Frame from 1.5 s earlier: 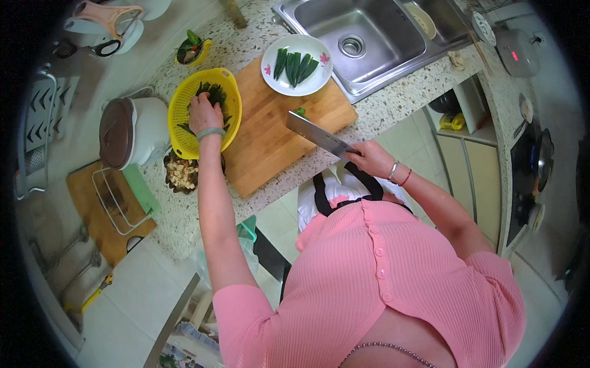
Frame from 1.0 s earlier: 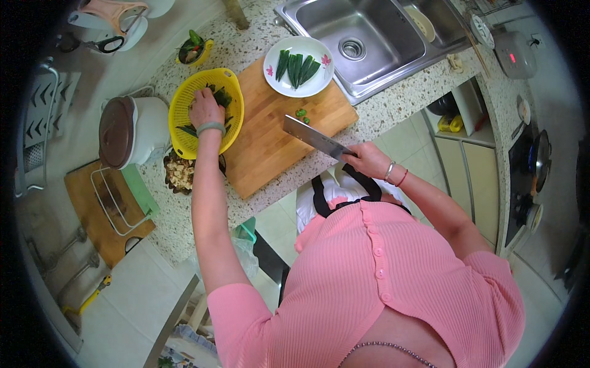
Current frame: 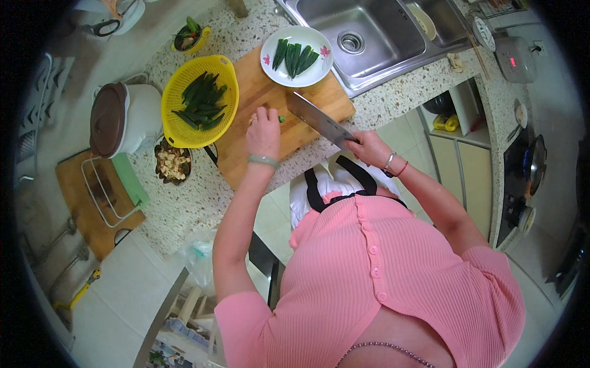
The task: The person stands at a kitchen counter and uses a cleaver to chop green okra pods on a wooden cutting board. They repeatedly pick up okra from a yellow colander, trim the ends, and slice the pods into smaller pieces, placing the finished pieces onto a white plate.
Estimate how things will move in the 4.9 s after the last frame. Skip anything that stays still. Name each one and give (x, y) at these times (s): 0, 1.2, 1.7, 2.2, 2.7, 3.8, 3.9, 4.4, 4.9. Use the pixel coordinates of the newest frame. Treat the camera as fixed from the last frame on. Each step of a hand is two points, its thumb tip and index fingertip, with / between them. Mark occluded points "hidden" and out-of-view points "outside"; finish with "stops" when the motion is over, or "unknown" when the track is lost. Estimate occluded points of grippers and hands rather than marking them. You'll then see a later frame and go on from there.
steel cleaver with black handle: (319, 121) (315, 121) (313, 128) (308, 124) (323, 123) (324, 124) (315, 127) (311, 130) (309, 132)
left hand: (270, 121)/(271, 117) (285, 130)/(278, 118) (287, 129)/(278, 119) (287, 130)/(279, 119) (271, 133)/(275, 119) (272, 130)/(269, 124) (275, 129)/(271, 124) (278, 127)/(273, 127) (278, 127)/(273, 128)
right hand: (345, 145)/(349, 149) (339, 146)/(345, 147) (341, 150)/(341, 147) (335, 149)/(339, 149) (350, 141)/(345, 131) (355, 147)/(354, 145) (346, 146)/(347, 144) (338, 149)/(344, 152) (335, 151)/(341, 153)

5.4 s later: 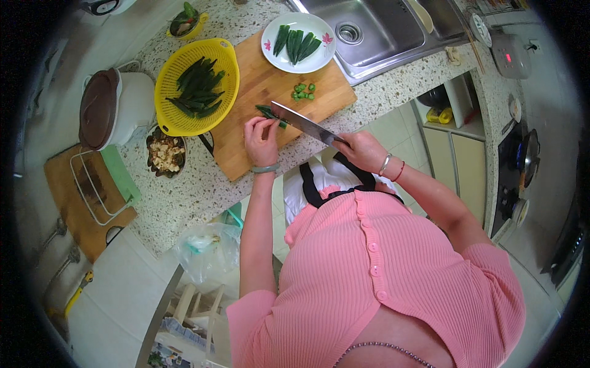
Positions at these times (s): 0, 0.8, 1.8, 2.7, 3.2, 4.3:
steel cleaver with black handle: (304, 124) (321, 116) (316, 113) (322, 102) (305, 117) (315, 107)
small bunch of okra pods: (272, 116) (274, 115) (279, 102) (291, 43) stops
left hand: (276, 124)/(271, 122) (280, 123)/(267, 112) (286, 105)/(272, 93) (209, 83)/(206, 77) (197, 90)/(188, 83) (260, 134)/(239, 116)
right hand: (335, 145)/(340, 146) (352, 139)/(356, 142) (340, 135)/(345, 143) (348, 128)/(352, 136) (335, 137)/(340, 139) (339, 133)/(344, 141)

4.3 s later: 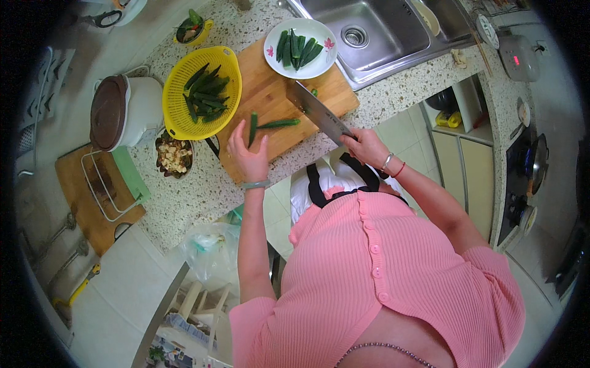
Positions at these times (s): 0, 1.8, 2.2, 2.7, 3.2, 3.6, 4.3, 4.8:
steel cleaver with black handle: (319, 112) (319, 119) (318, 118) (315, 118) (327, 123) (314, 119) (343, 119) (356, 107)
green okra pod: (253, 129) (245, 121) (273, 120) (275, 121) (268, 123) (271, 116) (262, 130) (262, 130)
long green okra pod: (279, 123) (279, 123) (281, 112) (282, 113) (270, 110) (272, 110) (263, 117) (263, 117)
left hand: (264, 138)/(244, 121) (253, 121)/(245, 113) (282, 116)/(278, 108) (281, 116)/(277, 112) (274, 123)/(269, 114) (277, 115)/(271, 104) (311, 113)/(308, 104) (307, 115)/(288, 92)
right hand: (342, 138)/(347, 146) (347, 139)/(347, 137) (346, 141)/(350, 141) (341, 142)/(346, 144) (355, 143)/(356, 140) (341, 141)/(345, 144) (374, 134)/(361, 114) (374, 130)/(382, 142)

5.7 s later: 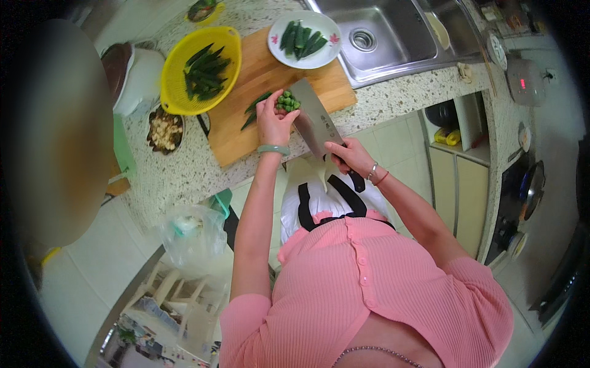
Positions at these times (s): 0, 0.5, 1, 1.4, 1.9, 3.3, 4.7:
steel cleaver with black handle: (316, 118) (215, 201) (210, 183) (308, 109) (318, 108) (337, 104) (299, 114)
green okra pod: (251, 120) (251, 120) (251, 120) (251, 120) (286, 106) (288, 108) (276, 120)
pile of okra stem ends: (288, 101) (181, 214) (190, 226) (190, 226) hidden hidden hidden
left hand: (297, 112)/(282, 91) (199, 206)/(176, 202) (189, 212)/(182, 210) (260, 125)/(257, 115) (285, 113)/(279, 109) (285, 112)/(280, 109) (276, 122)/(271, 124)
right hand: (328, 144)/(336, 156) (243, 214)/(257, 213) (244, 193)/(250, 187) (337, 135)/(340, 133) (353, 124)/(354, 122) (370, 116)/(376, 117) (335, 122)/(343, 120)

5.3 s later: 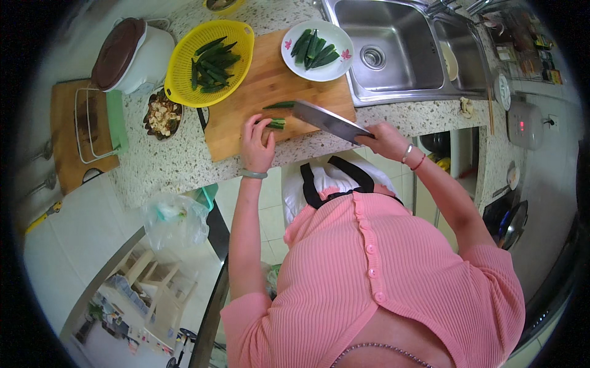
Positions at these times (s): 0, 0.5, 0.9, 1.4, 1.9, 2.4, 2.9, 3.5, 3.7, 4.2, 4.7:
steel cleaver with black handle: (328, 122) (334, 118) (349, 97) (374, 87) (324, 104) (310, 119) (319, 113) (312, 121) (316, 116) (320, 117) (314, 118)
green okra pod: (273, 124) (291, 109) (308, 84) (323, 66) (329, 67) stops
long green okra pod: (280, 105) (294, 103) (308, 81) (324, 61) (328, 62) stops
curved green okra pod: hidden hidden hidden hidden hidden hidden (264, 113) (263, 108) (269, 104) (284, 102) (282, 104)
left hand: (272, 130)/(269, 122) (285, 116)/(285, 100) (305, 93)/(298, 81) (324, 71)/(318, 54) (221, 63)/(222, 44) (214, 61)/(211, 51) (269, 114)/(262, 108) (268, 111)/(264, 104) (273, 103)/(271, 97) (285, 104)/(283, 98) (284, 106)/(281, 100)
right hand: (357, 140)/(363, 141) (351, 142)/(358, 153) (363, 131)/(367, 143) (380, 120)/(383, 135) (347, 136)/(347, 139) (334, 147)/(338, 148) (337, 143)/(341, 151) (331, 151)/(335, 154) (336, 147)/(340, 149) (338, 150)/(342, 152) (330, 149)/(335, 153)

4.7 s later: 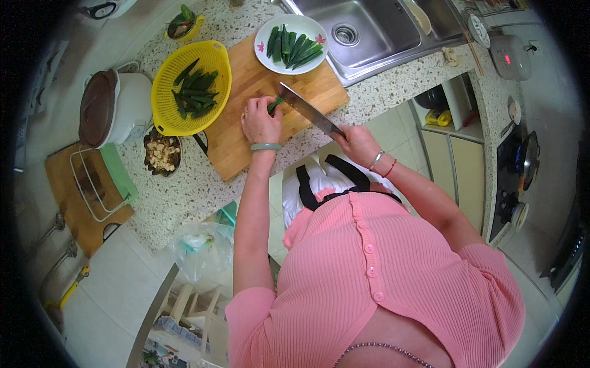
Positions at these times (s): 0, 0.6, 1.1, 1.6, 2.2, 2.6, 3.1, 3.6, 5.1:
steel cleaver with black handle: (309, 109) (319, 119) (314, 116) (314, 117) (307, 114) (311, 116) (311, 122) (331, 113) (303, 123)
curved green okra pod: (274, 106) (256, 105) stops
slender green okra pod: hidden (272, 119) (283, 118) (281, 117) (278, 119) (278, 120) (276, 120) (253, 131) (270, 124)
left hand: (276, 107)/(272, 102) (270, 123)/(265, 121) (281, 131)/(278, 121) (278, 127)/(276, 118) (275, 127)/(274, 118) (276, 128)/(276, 118) (272, 127)/(272, 119) (297, 102)/(295, 98) (274, 128)/(269, 128)
right hand: (333, 135)/(339, 137) (347, 141)/(351, 142) (344, 137)/(347, 136) (344, 137)/(349, 137) (340, 132)/(345, 135) (342, 138)/(347, 140) (343, 140)/(346, 138) (366, 123)/(356, 105) (337, 133)/(345, 134)

